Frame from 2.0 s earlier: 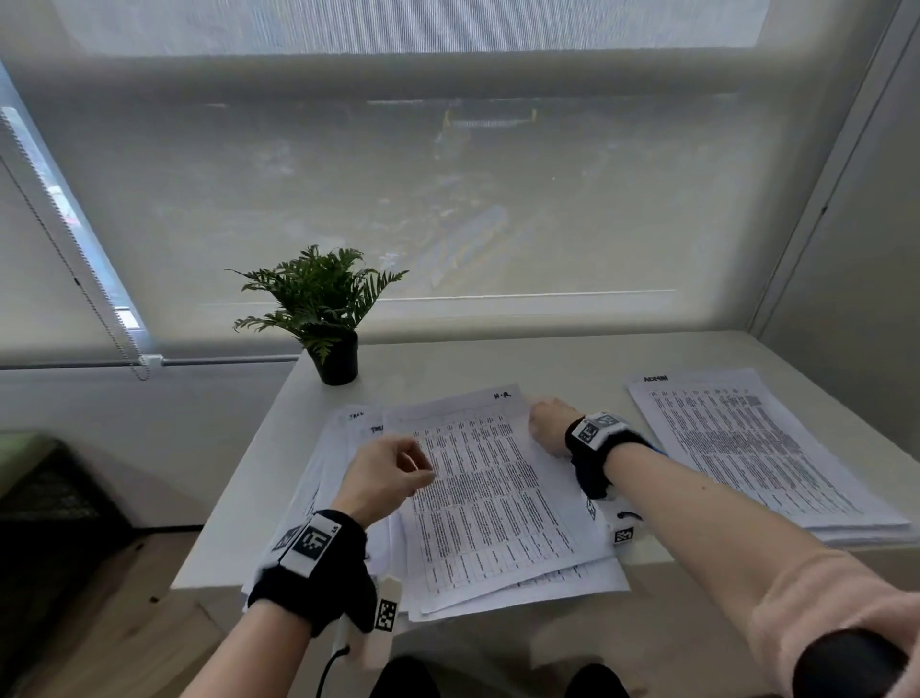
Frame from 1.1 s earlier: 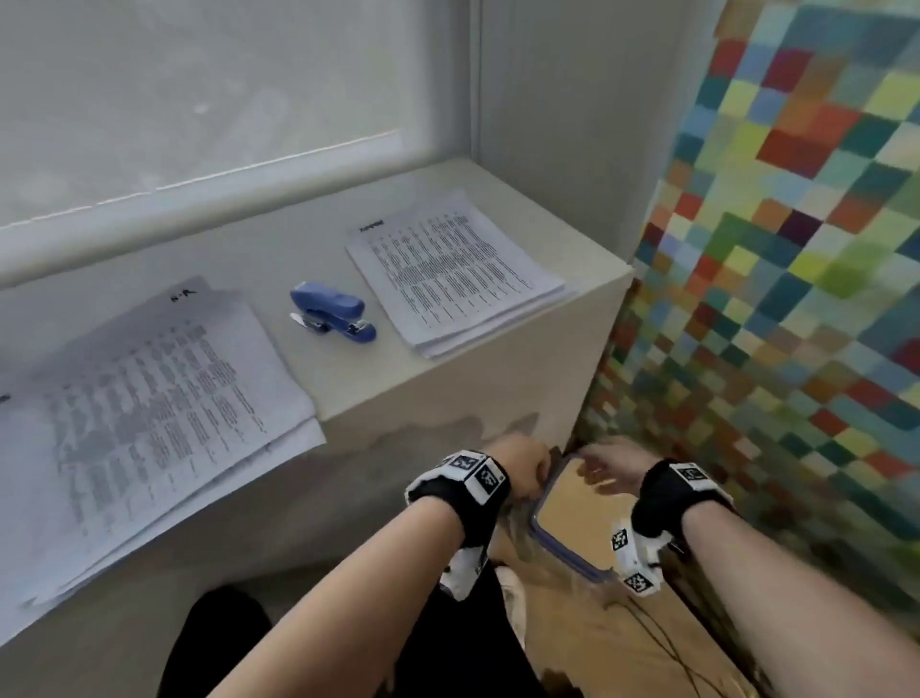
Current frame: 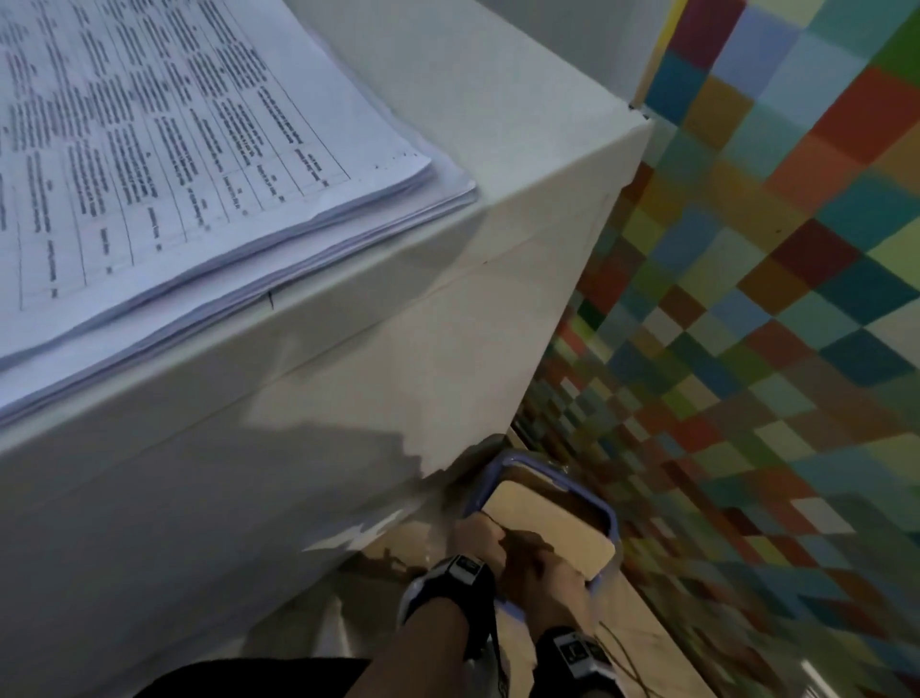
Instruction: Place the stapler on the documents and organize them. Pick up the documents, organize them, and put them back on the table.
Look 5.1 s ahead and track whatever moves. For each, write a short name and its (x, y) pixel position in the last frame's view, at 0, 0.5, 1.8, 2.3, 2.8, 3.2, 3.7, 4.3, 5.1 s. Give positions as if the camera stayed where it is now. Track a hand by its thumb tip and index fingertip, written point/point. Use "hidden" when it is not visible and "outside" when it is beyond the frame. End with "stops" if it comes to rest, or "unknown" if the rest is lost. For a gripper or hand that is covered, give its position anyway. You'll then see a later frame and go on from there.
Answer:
left hand: (494, 536)/(493, 538) (497, 536)/(511, 526) unknown
right hand: (522, 560)/(518, 560) (525, 557)/(515, 537) unknown

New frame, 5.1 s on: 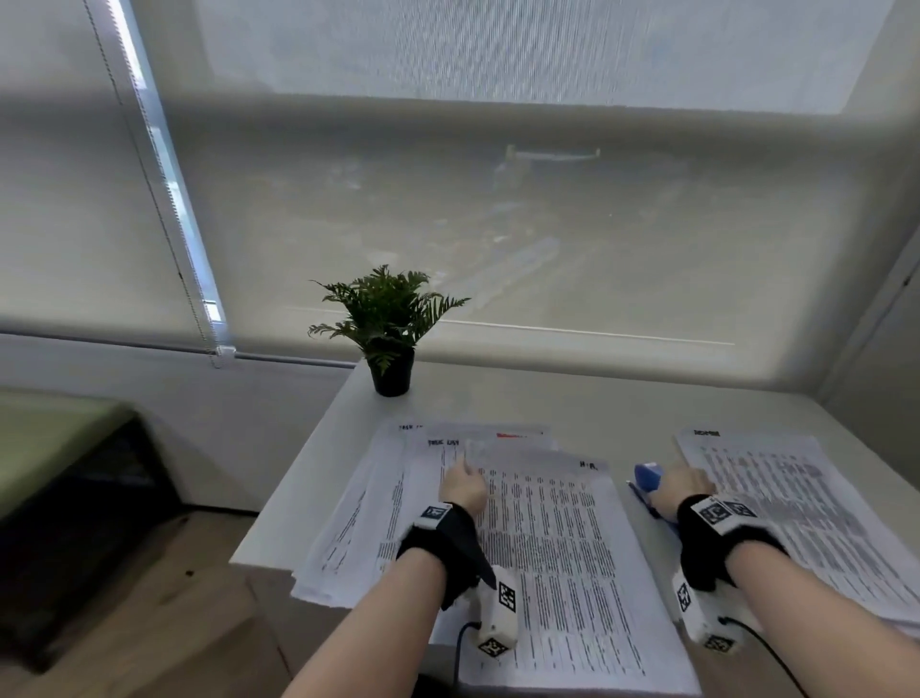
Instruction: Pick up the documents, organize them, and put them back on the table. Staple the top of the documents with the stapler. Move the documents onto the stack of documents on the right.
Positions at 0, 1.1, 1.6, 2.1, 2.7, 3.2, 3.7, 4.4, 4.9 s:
blue stapler: (651, 486) (481, 418) (472, 412) (472, 403) (536, 385) (646, 493) (655, 504) (667, 520) (633, 497)
printed document set marked H.R.: (561, 564) (569, 575) (567, 572) (560, 570) (552, 574) (521, 464) (649, 470) (754, 511) (783, 517)
printed document set marked Task List: (489, 442) (489, 442) (489, 442) (489, 442) (489, 442) (489, 442) (489, 442) (489, 442) (532, 539)
left hand: (474, 468)/(474, 456) (478, 468)/(482, 482) (480, 467)/(486, 481) (495, 453)/(491, 453) (478, 479)/(477, 461) (464, 360)/(459, 359) (559, 399)/(542, 400) (463, 522)/(405, 481) (464, 532)/(434, 482)
right hand: (645, 483)/(666, 480) (457, 390)/(474, 415) (443, 384)/(461, 424) (446, 375)/(465, 413) (526, 336)/(528, 366) (637, 498)/(660, 482) (762, 518)/(747, 488) (772, 455)/(774, 426) (628, 477)/(647, 464)

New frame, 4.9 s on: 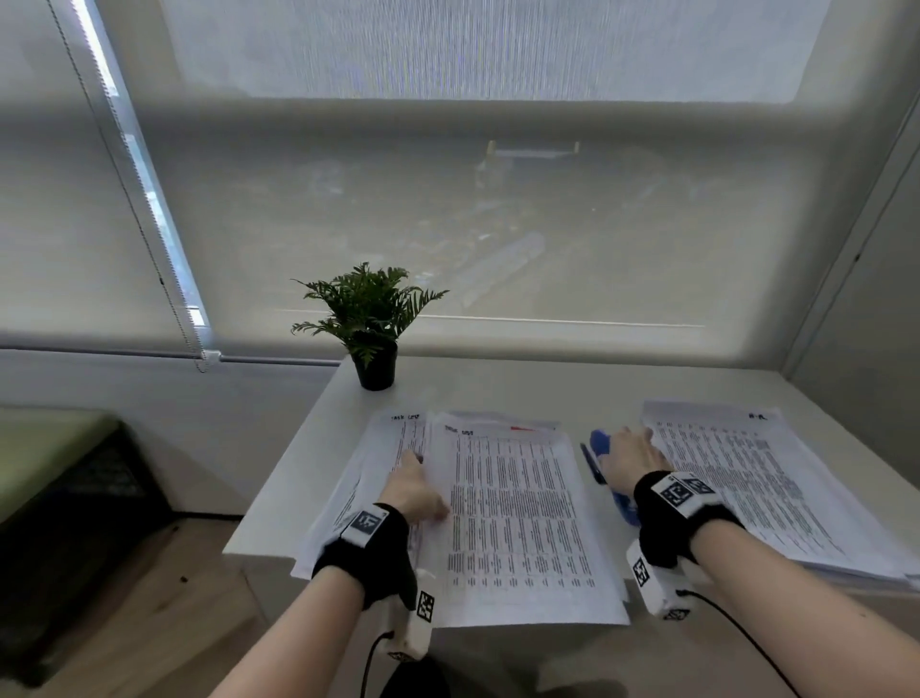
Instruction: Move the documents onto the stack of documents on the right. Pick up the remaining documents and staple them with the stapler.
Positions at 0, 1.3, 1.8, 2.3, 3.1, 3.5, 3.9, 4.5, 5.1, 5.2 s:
blue stapler: (608, 471) (509, 469) (506, 462) (500, 461) (481, 438) (514, 455) (559, 476) (556, 453) (548, 450) (548, 449)
printed document set marked Task List: (515, 515) (525, 551) (528, 546) (528, 546) (528, 546) (529, 543) (542, 551) stops
left hand: (449, 511)/(419, 467) (476, 461)/(471, 448) (469, 455)/(479, 419) (482, 493)/(467, 447) (483, 492)/(462, 443) (475, 447)/(466, 424) (508, 470)/(497, 454) (541, 483)/(526, 447) stops
right hand: (602, 452)/(620, 440) (506, 486)/(514, 452) (505, 478)/(510, 452) (503, 474)/(507, 454) (483, 449)/(494, 426) (512, 463)/(520, 434) (563, 485)/(569, 459) (560, 464)/(570, 442) (554, 460)/(561, 447) (551, 455)/(562, 446)

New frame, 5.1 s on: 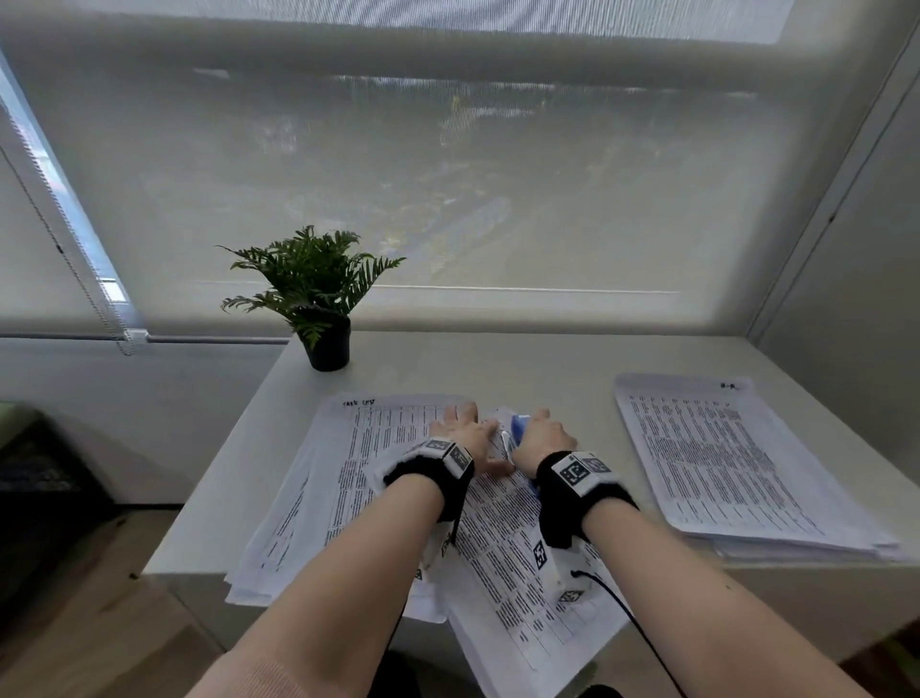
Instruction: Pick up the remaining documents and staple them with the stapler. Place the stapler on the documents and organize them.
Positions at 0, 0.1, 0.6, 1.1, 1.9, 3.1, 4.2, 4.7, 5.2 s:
blue stapler: (517, 433) (518, 432) (515, 427) (515, 423) (518, 418) (514, 458) (525, 470) stops
left hand: (509, 469)/(492, 432) (508, 469)/(491, 432) (509, 472)/(490, 430) (503, 469)/(488, 425) (469, 424)/(467, 392) (475, 457)/(472, 457) outside unknown
right hand: (524, 444)/(532, 429) (521, 438)/(532, 428) (517, 428)/(517, 432) (510, 441)/(537, 415) (512, 430)/(521, 409) (509, 475)/(512, 434) (869, 514)/(848, 483) unknown

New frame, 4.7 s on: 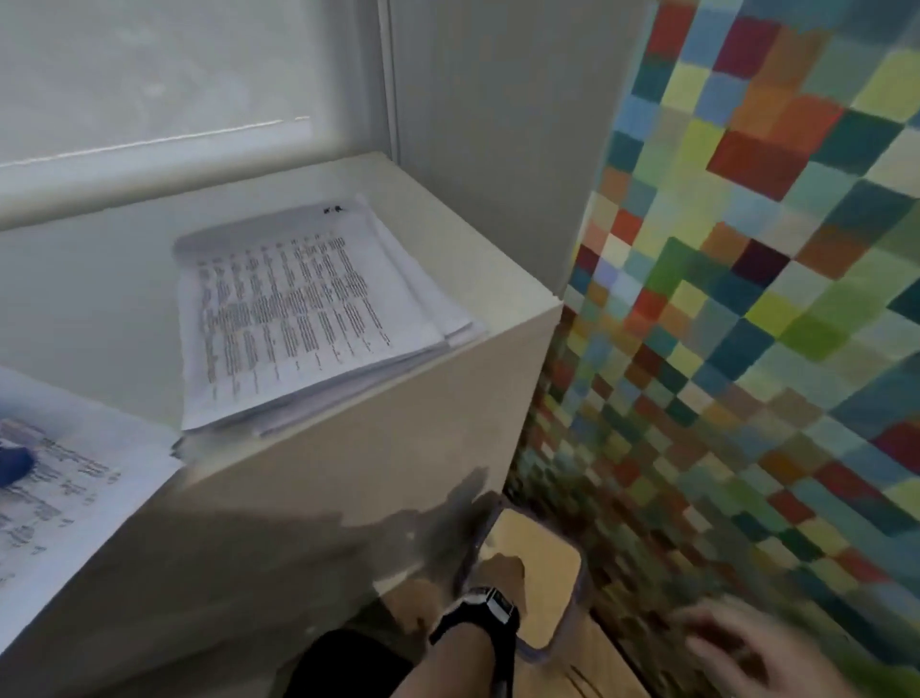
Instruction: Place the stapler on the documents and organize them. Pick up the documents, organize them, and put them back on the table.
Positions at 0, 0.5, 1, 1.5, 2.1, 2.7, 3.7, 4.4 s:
blue stapler: (11, 465) (11, 465) (11, 465) (11, 465) (11, 465) (20, 359) hidden hidden
printed document set marked Task List: (57, 496) (57, 496) (57, 496) (57, 496) (57, 496) outside outside outside

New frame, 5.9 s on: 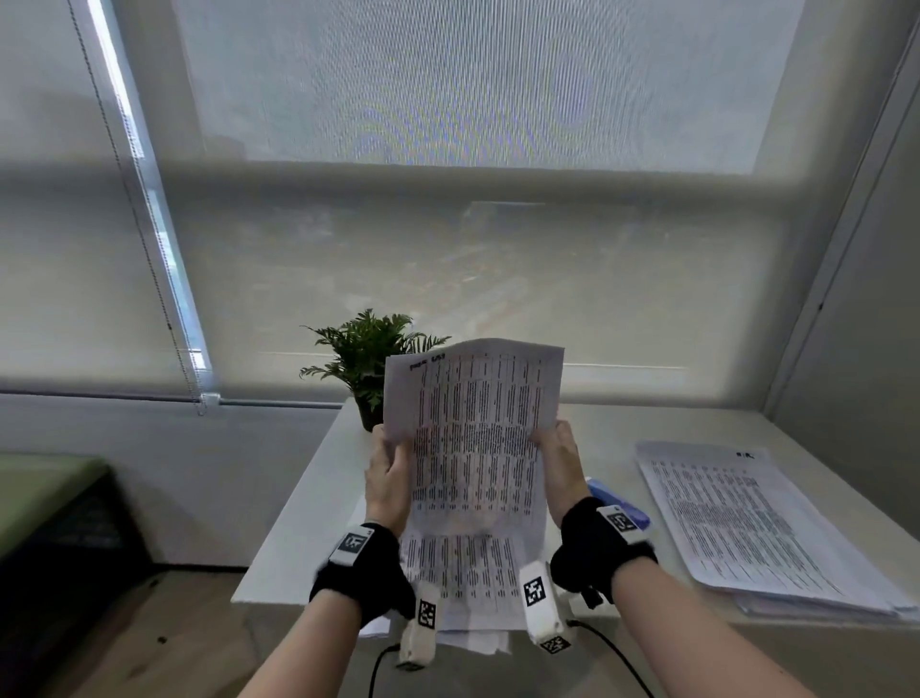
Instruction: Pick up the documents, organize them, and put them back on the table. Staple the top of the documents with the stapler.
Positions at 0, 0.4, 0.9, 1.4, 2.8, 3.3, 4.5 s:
blue stapler: (621, 505) (621, 505) (621, 505) (621, 505) (525, 411) (438, 434) (419, 435)
printed document set marked Task List: (474, 439) (469, 432) (473, 438) (511, 558) (515, 587) (524, 591) (518, 595)
left hand: (405, 429)/(406, 425) (405, 429)/(401, 435) (404, 436)/(410, 436) (431, 483)/(436, 485) (439, 493)/(437, 514) (436, 498)/(439, 510) (452, 495)/(450, 496)
right hand: (535, 426)/(529, 425) (526, 430)/(517, 417) (529, 427)/(517, 413) (562, 533)/(551, 538) (531, 428)/(541, 427) (438, 437)/(460, 437) (412, 426)/(427, 461)

